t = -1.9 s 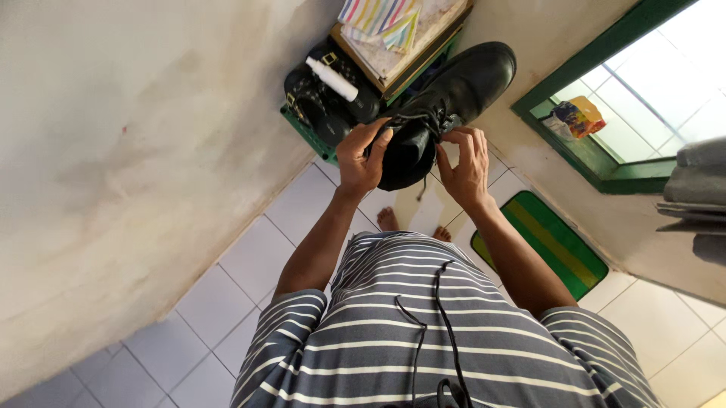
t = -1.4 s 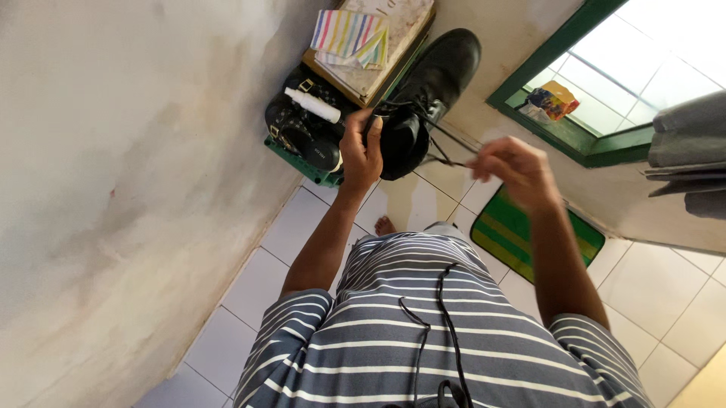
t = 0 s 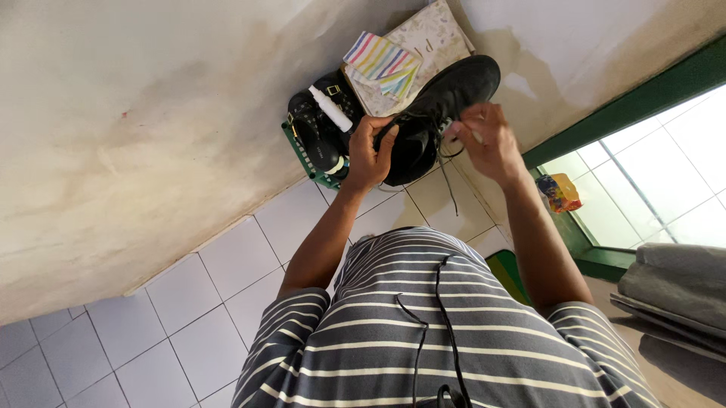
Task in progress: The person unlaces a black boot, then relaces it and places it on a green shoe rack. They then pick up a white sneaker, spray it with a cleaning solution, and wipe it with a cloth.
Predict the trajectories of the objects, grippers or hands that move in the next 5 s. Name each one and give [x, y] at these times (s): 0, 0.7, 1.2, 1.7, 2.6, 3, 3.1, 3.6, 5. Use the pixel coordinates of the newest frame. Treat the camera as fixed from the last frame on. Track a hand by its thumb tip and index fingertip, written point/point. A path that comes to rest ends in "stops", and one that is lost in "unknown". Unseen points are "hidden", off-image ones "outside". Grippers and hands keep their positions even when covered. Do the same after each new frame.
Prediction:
black leather boot: [434, 113] [431, 95] [438, 98] [445, 98] [445, 88] [454, 85] [453, 86] [445, 93] [449, 94]
left hand: [394, 128]/[390, 122] [388, 119]/[384, 114] [392, 106]/[396, 102] [402, 114]/[404, 107] [405, 113]/[408, 104] [411, 113]/[413, 103] [411, 112]/[413, 103] [404, 112]/[409, 104] [412, 114]/[412, 105]
right hand: [456, 124]/[455, 123] [429, 142]/[429, 114] [424, 153]/[421, 128] [423, 121]/[422, 111] [419, 118]/[430, 110] [421, 120]/[427, 112] [421, 123]/[426, 112] [427, 115]/[429, 117] [422, 122]/[426, 113]

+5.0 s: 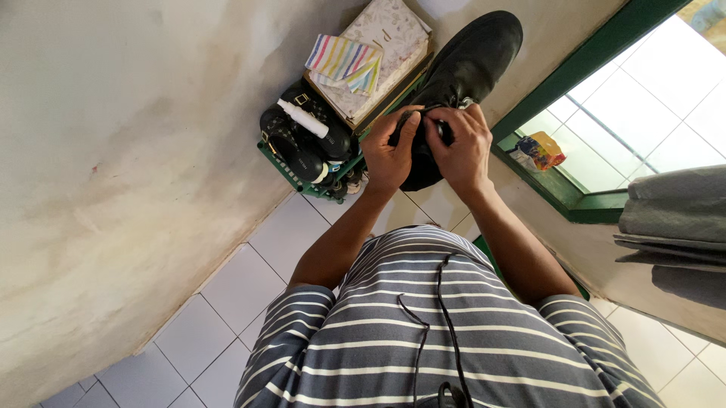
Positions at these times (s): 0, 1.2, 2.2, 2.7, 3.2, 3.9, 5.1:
black leather boot: [454, 91] [462, 89] [458, 91] [456, 93] [452, 94] [459, 94] [476, 99]
left hand: [417, 116]/[416, 106] [424, 123]/[425, 108] [418, 120]/[419, 107] [415, 119]/[417, 106] [420, 126]/[422, 113] [418, 129]/[420, 115] [444, 161]/[445, 145]
right hand: [428, 121]/[431, 112] [436, 123]/[441, 113] [428, 131]/[435, 118] [431, 132]/[436, 124] [432, 127]/[437, 126] [428, 137]/[433, 124] [451, 154]/[454, 145]

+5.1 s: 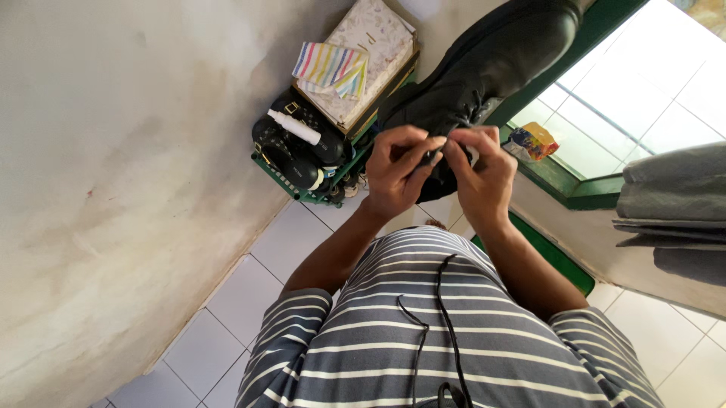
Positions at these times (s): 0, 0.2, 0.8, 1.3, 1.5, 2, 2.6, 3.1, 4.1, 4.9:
black leather boot: [467, 91] [474, 102] [464, 119] [455, 127] [455, 128] [452, 126] [445, 138] [440, 147] [437, 146] [442, 152]
left hand: [438, 156]/[438, 139] [445, 182]/[445, 158] [465, 183]/[468, 154] [451, 145]/[448, 135] [451, 147]/[447, 136] [449, 139]/[444, 134] [446, 152]/[444, 143] [444, 152]/[438, 143] [441, 159]/[433, 147] [240, 30]/[251, 31]
right hand: [446, 148]/[449, 138] [463, 162]/[457, 151] [478, 143]/[473, 147] [466, 139]/[463, 144] [464, 141]/[460, 145] [463, 141]/[461, 145] [459, 145]/[457, 151] [456, 146]/[458, 152] [450, 150]/[452, 156] [454, 147]/[458, 152]

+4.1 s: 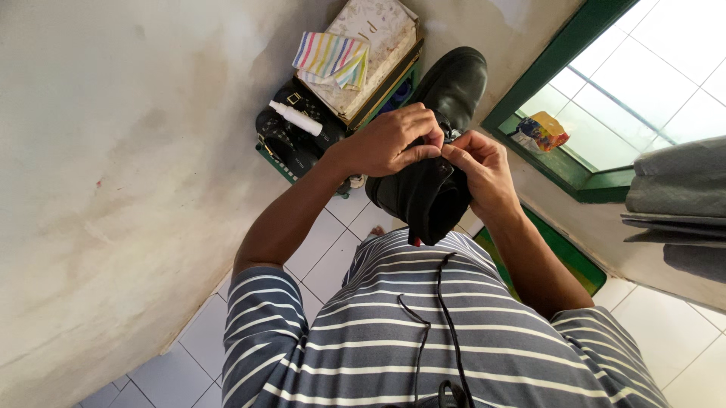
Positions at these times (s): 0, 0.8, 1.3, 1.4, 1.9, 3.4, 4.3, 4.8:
black leather boot: [434, 144] [439, 152] [447, 137] [448, 137] [463, 147] [450, 129] [463, 134] [458, 139]
left hand: [438, 157]/[431, 145] [238, 23]/[249, 25] [435, 166]/[424, 133] [430, 152]/[427, 127] [419, 134]/[420, 111] [399, 117]/[398, 109] [413, 125]/[412, 108] [413, 129]/[408, 112]
right hand: [447, 149]/[449, 155] [451, 147]/[455, 152] [459, 129]/[463, 138] [458, 128]/[460, 137] [446, 105]/[445, 108] [434, 153]/[438, 149] [439, 93]/[447, 96] outside/[499, 4]

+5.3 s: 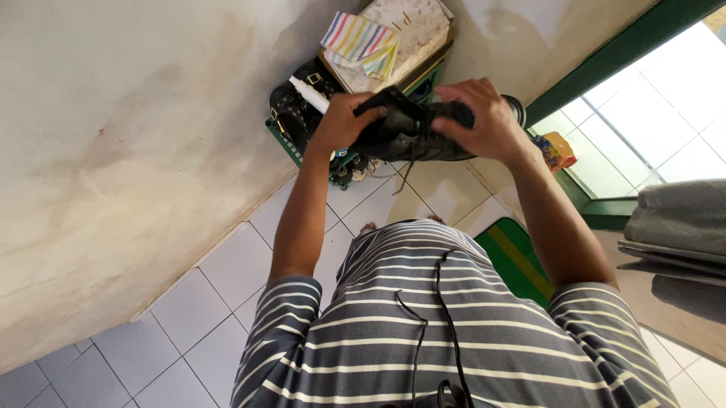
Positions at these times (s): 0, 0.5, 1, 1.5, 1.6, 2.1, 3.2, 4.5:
black leather boot: [425, 127] [430, 121] [444, 111] [439, 124] [443, 125] [444, 165] [400, 184] [413, 125]
left hand: [386, 111]/[385, 107] [393, 111]/[390, 101] [398, 134]/[391, 120] [394, 156]/[393, 141] [396, 158]/[394, 142] [397, 157]/[417, 157] [385, 157]/[384, 146] [383, 125]/[390, 104]
right hand: [440, 131]/[446, 87] [452, 153]/[459, 104] [439, 157]/[443, 150] [504, 149]/[494, 166] [500, 142]/[492, 155] [477, 135]/[472, 144] [431, 185]/[437, 155] [461, 179]/[456, 167]

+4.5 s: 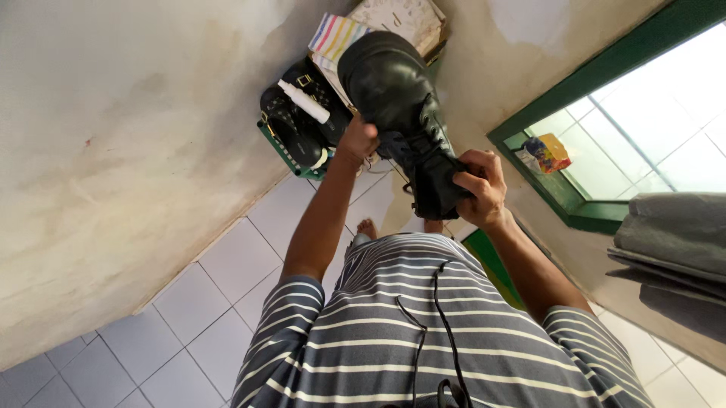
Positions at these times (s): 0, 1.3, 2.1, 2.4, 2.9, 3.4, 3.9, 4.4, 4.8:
black leather boot: [408, 122] [383, 100] [371, 73] [359, 79] [358, 80] [378, 70] [378, 88] [366, 89] [363, 104]
left hand: [377, 120]/[383, 95] [342, 91]/[339, 70] [328, 74]/[331, 57] [308, 75]/[334, 53] [306, 76]/[334, 53] [336, 72]/[348, 61] [336, 72]/[354, 62] [326, 91]/[334, 74] [327, 117]/[332, 104]
right hand: [460, 182]/[456, 173] [500, 129]/[495, 129] [448, 173]/[441, 169] [442, 175]/[438, 171] [466, 156]/[465, 147] [454, 125]/[475, 105] [471, 101]/[473, 100] [463, 95]/[466, 85] [441, 104]/[433, 110]

